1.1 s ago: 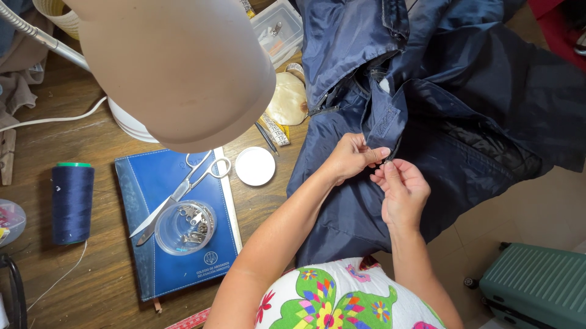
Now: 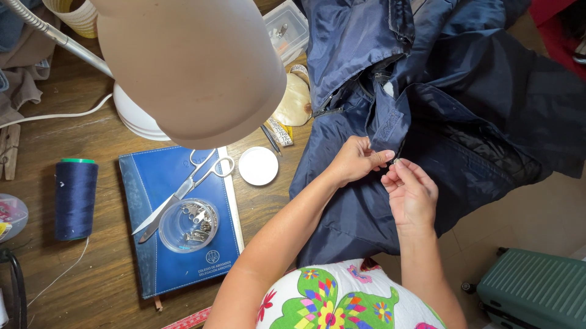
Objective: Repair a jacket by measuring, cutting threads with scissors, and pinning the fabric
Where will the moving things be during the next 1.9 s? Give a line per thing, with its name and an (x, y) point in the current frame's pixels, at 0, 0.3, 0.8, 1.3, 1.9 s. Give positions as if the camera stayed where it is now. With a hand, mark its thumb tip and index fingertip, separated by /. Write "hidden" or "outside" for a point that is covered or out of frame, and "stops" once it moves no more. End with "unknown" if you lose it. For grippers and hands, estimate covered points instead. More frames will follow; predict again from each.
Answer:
navy blue jacket: (424, 117) (424, 116) (427, 117) (430, 113) (436, 112)
left hand: (391, 155)/(386, 157) (393, 155)/(390, 161) (388, 155)/(385, 164) (388, 149)/(384, 163) (392, 141)/(379, 172)
right hand: (399, 163)/(400, 161) (396, 166)/(398, 163) (398, 156)/(397, 157) (400, 153)/(401, 158) (386, 158)/(391, 160)

